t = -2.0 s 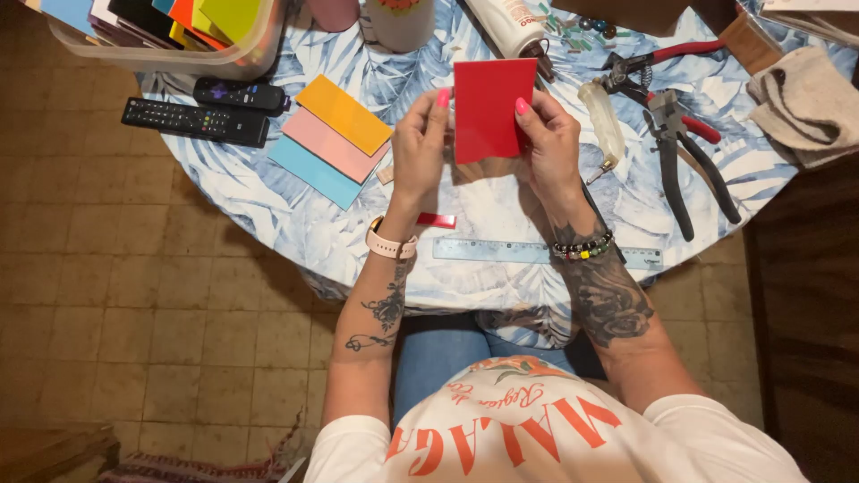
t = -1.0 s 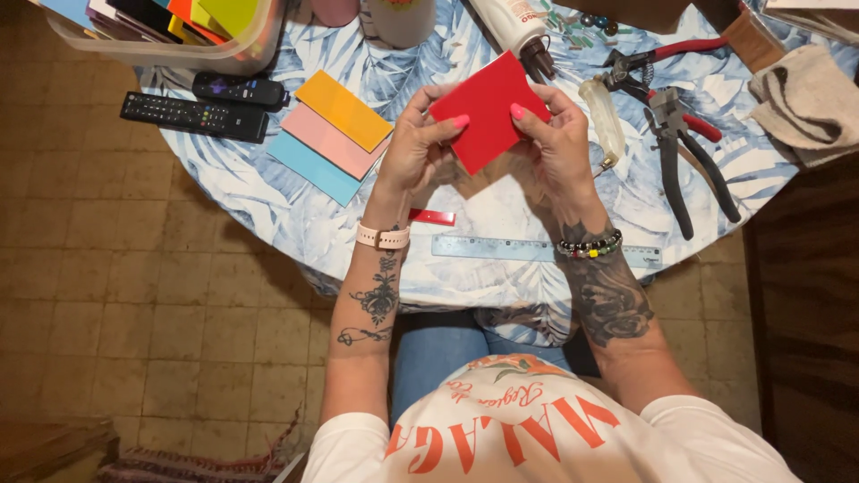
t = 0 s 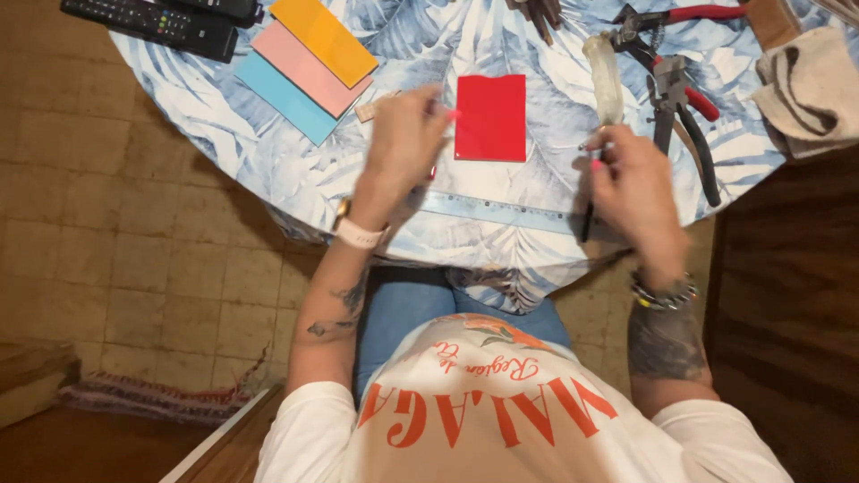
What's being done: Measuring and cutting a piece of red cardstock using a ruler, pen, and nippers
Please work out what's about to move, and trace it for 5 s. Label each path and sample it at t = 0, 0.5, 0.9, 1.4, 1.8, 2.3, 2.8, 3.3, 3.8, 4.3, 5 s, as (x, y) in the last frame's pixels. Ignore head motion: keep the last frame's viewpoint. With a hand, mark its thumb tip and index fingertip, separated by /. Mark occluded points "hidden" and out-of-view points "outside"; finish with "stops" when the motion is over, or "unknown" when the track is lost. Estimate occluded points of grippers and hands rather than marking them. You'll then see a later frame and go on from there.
narrow red strip: (431, 173) (414, 171) (408, 161) (410, 174) stops
small red strip: hidden hidden hidden hidden hidden (414, 126) (435, 157) (435, 162) (436, 164) (435, 166) (405, 152)
clear plastic ruler: (526, 216) (524, 216) (526, 221) (545, 170) (541, 172) (550, 172) (545, 172) (550, 172) (551, 174) (548, 175) (571, 158)
black pen: (591, 195) (565, 231) (557, 245) (593, 218) (590, 222) (598, 215) (591, 208) (593, 211) (593, 215) (591, 217) (623, 218)
left hand: (455, 125)/(457, 108) (392, 174)/(397, 162) (396, 169)/(397, 153) (397, 183)/(402, 168) (388, 109)/(376, 104) (421, 138)/(420, 137) (430, 173)/(433, 159) (430, 184)/(433, 164) (431, 190)/(434, 169) (428, 190)/(433, 169) (400, 170)/(403, 154)
right hand: (587, 166)/(586, 151) (527, 233)/(551, 209) (527, 228)/(540, 212) (545, 191)/(583, 182) (543, 193)/(576, 187) (545, 190)/(578, 174) (545, 183)/(570, 179) (547, 185)/(572, 181) (548, 188)/(573, 186) (544, 187)/(569, 185) (576, 171)/(612, 163)

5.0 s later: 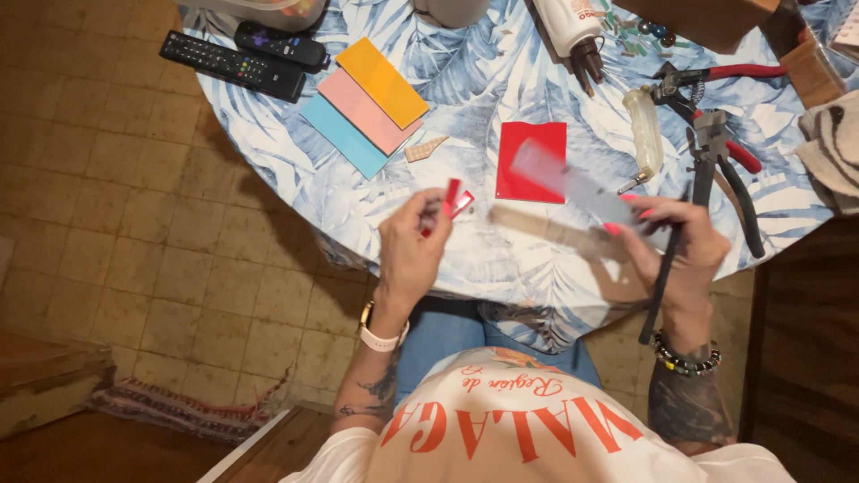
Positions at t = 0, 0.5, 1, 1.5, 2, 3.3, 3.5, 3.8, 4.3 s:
red rectangular sheet: (532, 162) (532, 162) (536, 159) (550, 209) (533, 201) stops
clear plastic ruler: (611, 209) (655, 206) (672, 210) (683, 233) (607, 229) (600, 221) stops
black pen: (663, 271) (694, 262) (708, 272) (728, 286) (658, 257) (645, 252) (646, 252) (652, 238) (608, 195)
left hand: (445, 211)/(449, 197) (457, 183)/(443, 159) (578, 193)/(548, 137) (535, 243)/(577, 200) (533, 288)/(549, 275) (545, 281)/(527, 240) (545, 281)/(526, 240) (547, 280)/(526, 238) (551, 290)/(526, 236)
right hand: (614, 221)/(651, 216) (650, 216)/(693, 218) (666, 224)/(707, 227) (672, 243)/(715, 239) (604, 241)/(625, 226) (593, 232)/(611, 223) (595, 232)/(611, 223) (594, 232)/(617, 214) (536, 199)/(527, 199)

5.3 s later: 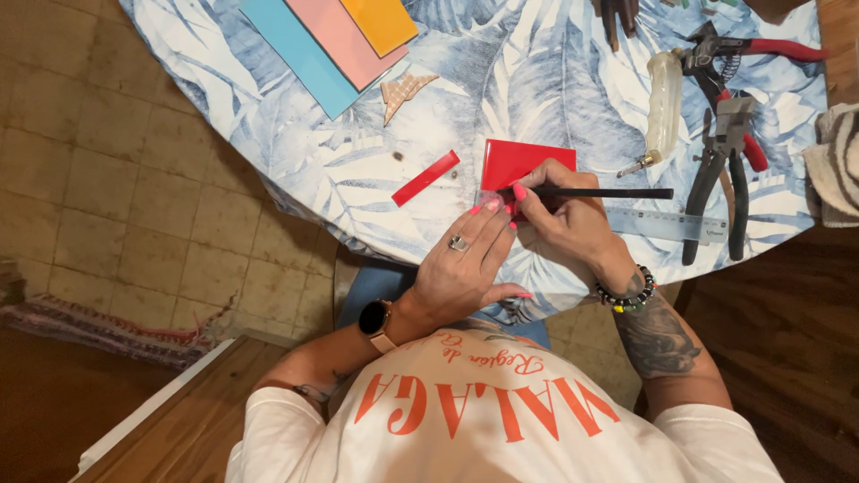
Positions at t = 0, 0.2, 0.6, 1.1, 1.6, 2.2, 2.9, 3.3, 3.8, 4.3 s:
red rectangular sheet: (526, 174) (526, 174) (526, 174) (526, 174) (535, 184) (513, 221) (530, 231) stops
clear plastic ruler: (604, 219) (604, 219) (604, 221) (601, 221) (677, 160) (681, 213) (658, 205) (624, 217) (588, 218) (582, 209)
black pen: (588, 192) (588, 193) (588, 193) (623, 243) (694, 242) (695, 285) (679, 274) (645, 276) (617, 251) (614, 245)
left hand: (537, 291)/(514, 226) (537, 291)/(513, 226) (536, 290)/(513, 226) (537, 293)/(514, 227) (588, 273)/(574, 224) (501, 305)/(541, 293) (533, 284)/(569, 209) (537, 313)/(568, 253) (544, 291)/(546, 216) (538, 280)/(536, 211)
right hand: (514, 189)/(514, 184) (513, 189)/(514, 182) (514, 189)/(515, 183) (580, 208)/(581, 194) (683, 202)/(721, 193) (678, 234)/(723, 234) (647, 226)/(695, 220) (615, 233)/(655, 226) (583, 233)/(610, 234) (580, 226)/(610, 225)

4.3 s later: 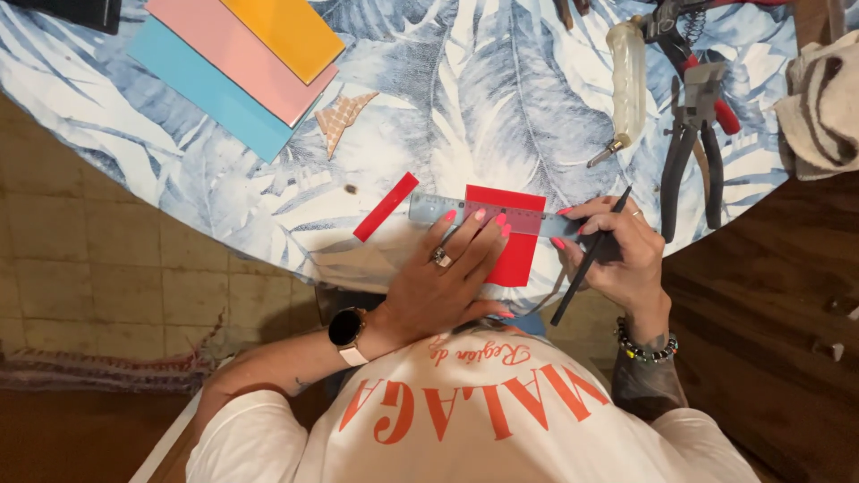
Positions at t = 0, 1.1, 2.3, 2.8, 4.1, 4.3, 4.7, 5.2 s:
clear plastic ruler: (553, 225) (558, 225) (552, 230) (540, 227) (531, 228) (531, 228) (534, 230) (545, 234)
black pen: (591, 256) (596, 253) (654, 237) (632, 189) (557, 215) (562, 214) (598, 215) (645, 221)
left hand: (518, 311)/(506, 236) (522, 308)/(510, 235) (520, 314)/(509, 237) (514, 314)/(502, 240) (513, 308)/(491, 249) (515, 310)/(493, 246) (514, 308)/(501, 239) (520, 315)/(508, 241)
right hand: (554, 238)/(584, 237) (557, 236)/(587, 233) (623, 200)/(598, 172) (557, 193)/(547, 184) (492, 206)/(496, 207) (503, 206)/(504, 207) (536, 208)/(536, 207) (584, 215)/(581, 213)

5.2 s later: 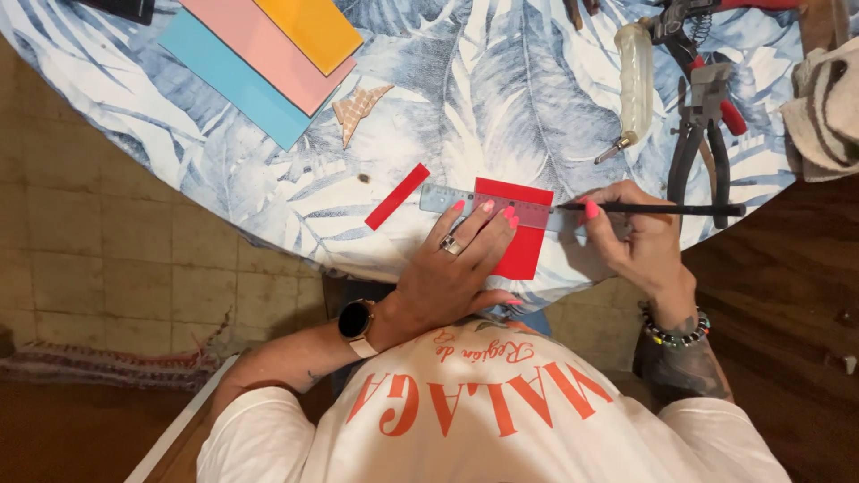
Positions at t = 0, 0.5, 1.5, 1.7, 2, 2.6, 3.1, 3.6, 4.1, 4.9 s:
narrow red strip: (397, 196) (397, 196) (397, 196) (397, 196) (439, 192) (444, 185) (446, 183) (447, 183) (443, 183) (439, 180)
clear plastic ruler: (550, 219) (569, 224) (501, 58) stops
black pen: (650, 209) (617, 245) (497, 79) (504, 83) stops
left hand: (524, 300)/(514, 227) (504, 321)/(516, 292) (457, 293)/(458, 269) (390, 230)/(371, 207) (414, 202)/(421, 186) (415, 183)/(424, 171) (417, 182)/(428, 170) (419, 181)/(428, 171) (402, 196)/(405, 165) (417, 193)/(415, 173)
right hand: (589, 204)/(586, 203) (595, 237)/(608, 220) (520, 107)/(571, 98) (543, 148)/(565, 108) (569, 203)/(578, 188) (570, 208)/(581, 202) (569, 206)/(582, 200) (572, 208)/(583, 200) (572, 206)/(583, 198) (558, 231)/(568, 221)

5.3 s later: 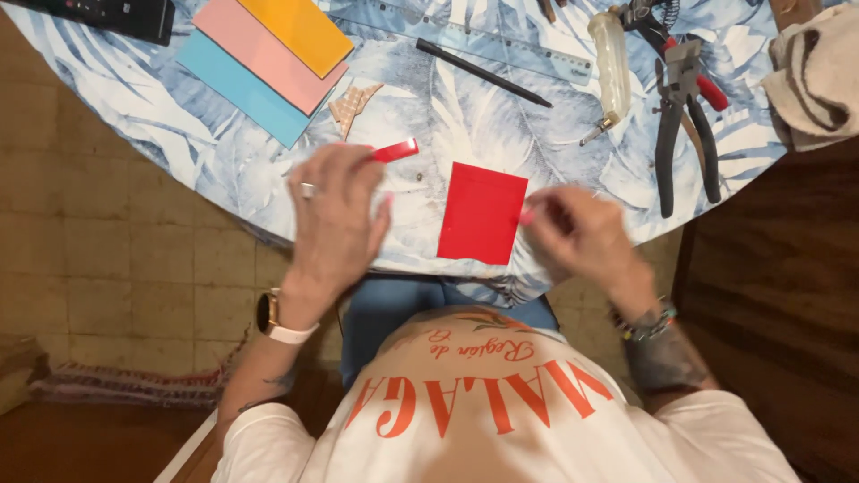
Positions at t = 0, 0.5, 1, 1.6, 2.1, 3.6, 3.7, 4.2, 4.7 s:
red rectangular sheet: (482, 213) (482, 213) (482, 213) (481, 217) (496, 192) (475, 197) stops
glass cutter with translucent handle: (612, 71) (602, 83) (596, 162) (516, 246) (590, 174) (553, 245) stops
left hand: (385, 197)/(381, 171) (470, 278)/(449, 196) (469, 272)/(446, 198) (441, 203)/(466, 157) (451, 285)/(445, 238) (454, 275)/(430, 217) (451, 272)/(430, 216) (448, 270)/(429, 214) (452, 281)/(429, 217)
right hand: (529, 210)/(532, 198) (607, 158)/(600, 127) (645, 98)/(623, 106) (490, 268)/(519, 238) (555, 195)/(596, 161) (549, 259)/(555, 237) stops

